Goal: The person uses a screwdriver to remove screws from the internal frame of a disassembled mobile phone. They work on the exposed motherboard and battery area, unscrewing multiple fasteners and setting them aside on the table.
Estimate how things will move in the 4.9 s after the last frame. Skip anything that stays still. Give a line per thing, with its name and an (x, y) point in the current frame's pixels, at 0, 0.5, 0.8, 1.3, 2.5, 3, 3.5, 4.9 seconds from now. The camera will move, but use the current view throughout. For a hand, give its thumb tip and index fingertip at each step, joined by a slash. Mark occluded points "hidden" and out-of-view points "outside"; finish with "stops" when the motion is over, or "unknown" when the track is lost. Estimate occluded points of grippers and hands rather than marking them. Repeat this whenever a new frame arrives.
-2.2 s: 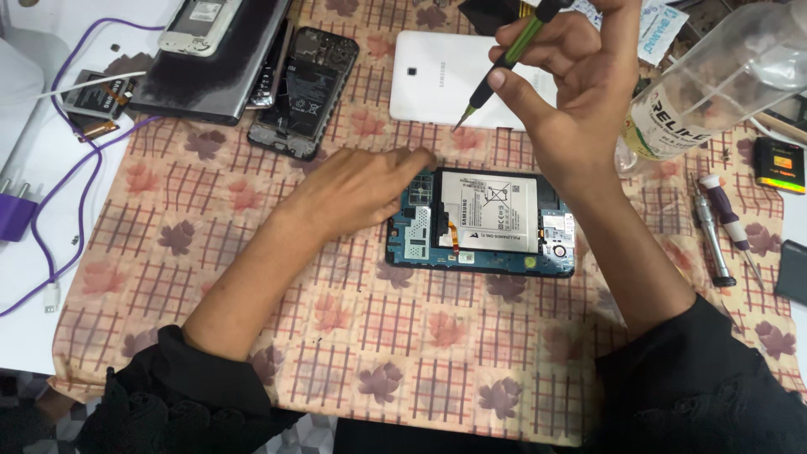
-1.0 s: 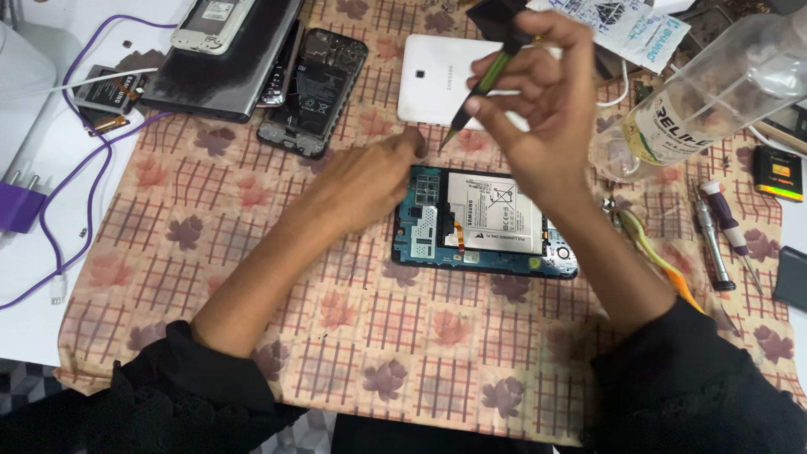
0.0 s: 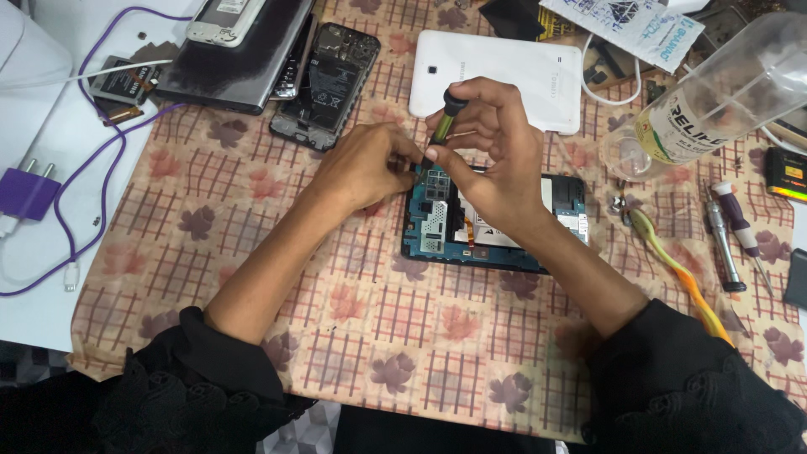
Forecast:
green and black screwdriver: (439, 134) (424, 146) (425, 138) (421, 136) (422, 136) (424, 137) (428, 131) (430, 145)
right hand: (429, 146)/(457, 89) (413, 163)/(426, 111) (421, 153)/(432, 100) (413, 149)/(424, 89) (415, 151)/(425, 96) (406, 157)/(427, 96) (417, 149)/(434, 92) (432, 163)/(439, 109)

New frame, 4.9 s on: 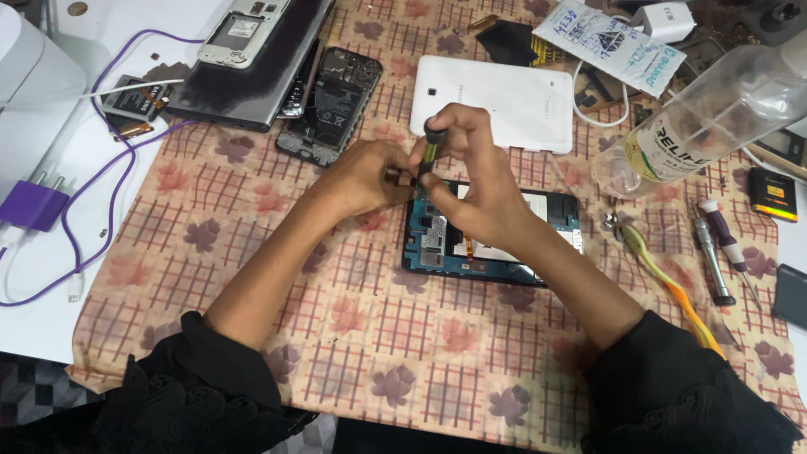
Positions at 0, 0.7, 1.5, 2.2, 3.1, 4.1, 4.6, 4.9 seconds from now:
green and black screwdriver: (427, 159) (740, 181) (658, 237) (656, 244) stops
purple and white screwdriver: (726, 241) (726, 241) (726, 241) (737, 230) (425, 164) (418, 156) (423, 150) (412, 158)
left hand: (417, 196)/(406, 184) (417, 200)/(423, 181) (415, 198)/(424, 174) (413, 199)/(422, 178) (413, 197)/(419, 178) (410, 204)/(410, 185) (404, 206)/(409, 181) (409, 204)/(405, 180)
right hand: (429, 176)/(436, 125) (714, 201)/(756, 124) (656, 261)/(649, 224) (719, 247)/(735, 197) (432, 182)/(433, 127) (411, 169)/(423, 121) (418, 166)/(434, 115) (410, 169)/(414, 130)

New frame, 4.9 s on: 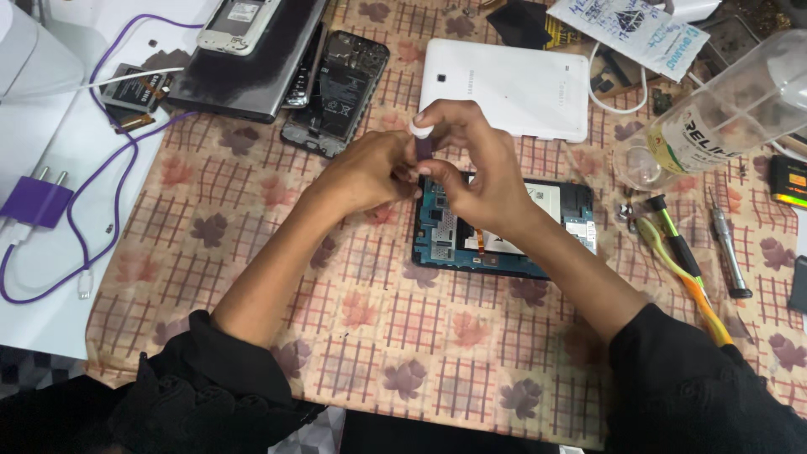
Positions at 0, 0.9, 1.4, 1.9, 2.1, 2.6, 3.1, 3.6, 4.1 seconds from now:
purple and white screwdriver: (424, 154) (429, 151) (432, 145) (435, 142) (433, 149) (431, 152) (441, 137) (441, 145) (437, 148)
left hand: (416, 196)/(411, 172) (419, 192)/(411, 181) (420, 183)/(432, 180) (432, 193)/(419, 164) (432, 196)/(416, 176) (424, 173)/(419, 162) (418, 181)/(423, 172) (419, 186)/(420, 173) (423, 191)/(420, 169)
right hand: (418, 161)/(422, 120) (427, 166)/(440, 115) (429, 158)/(444, 104) (433, 154)/(446, 107) (427, 162)/(446, 118) (426, 166)/(445, 117) (436, 154)/(455, 99) (444, 160)/(455, 105) (432, 163)/(447, 113)

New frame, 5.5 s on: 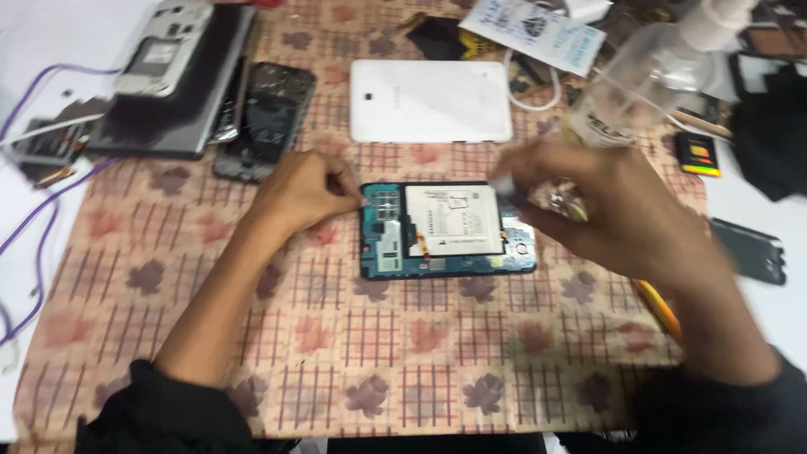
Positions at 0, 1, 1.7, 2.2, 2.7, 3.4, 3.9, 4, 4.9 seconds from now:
green and black screwdriver: (598, 221) (598, 221) (622, 215) (476, 149) (361, 167) (352, 165) (361, 156) (351, 162) (355, 151)
purple and white screwdriver: (509, 193) (592, 219) stops
right hand: (505, 206)/(490, 173) (646, 184)/(639, 163) (617, 201)/(620, 192) (489, 131)/(529, 62) (369, 163)/(363, 122) (350, 189)/(346, 130) (357, 174)/(354, 111) (354, 192)/(346, 130) (360, 158)/(354, 111)

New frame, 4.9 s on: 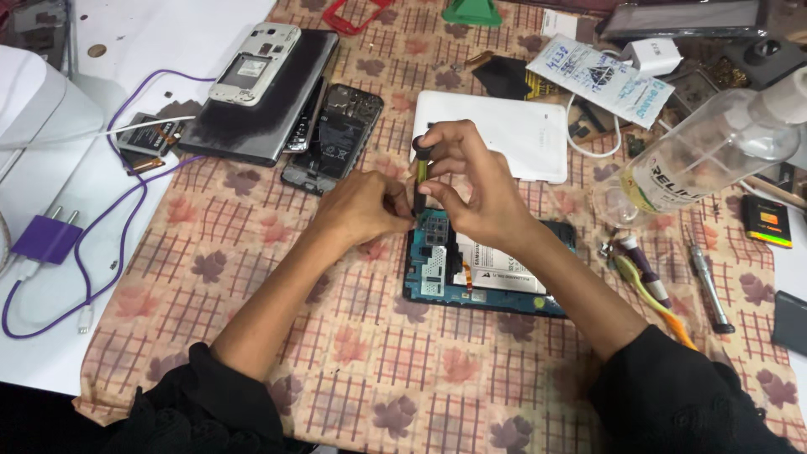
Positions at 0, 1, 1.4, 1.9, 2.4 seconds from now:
left hand: (409, 228)/(396, 224) (407, 231)/(396, 221) (409, 227)/(394, 221) (410, 230)/(398, 221) (411, 234)/(415, 202)
right hand: (423, 184)/(426, 140) (427, 200)/(424, 150) (420, 201)/(426, 161) (424, 198)/(431, 157) (420, 194)/(431, 144)

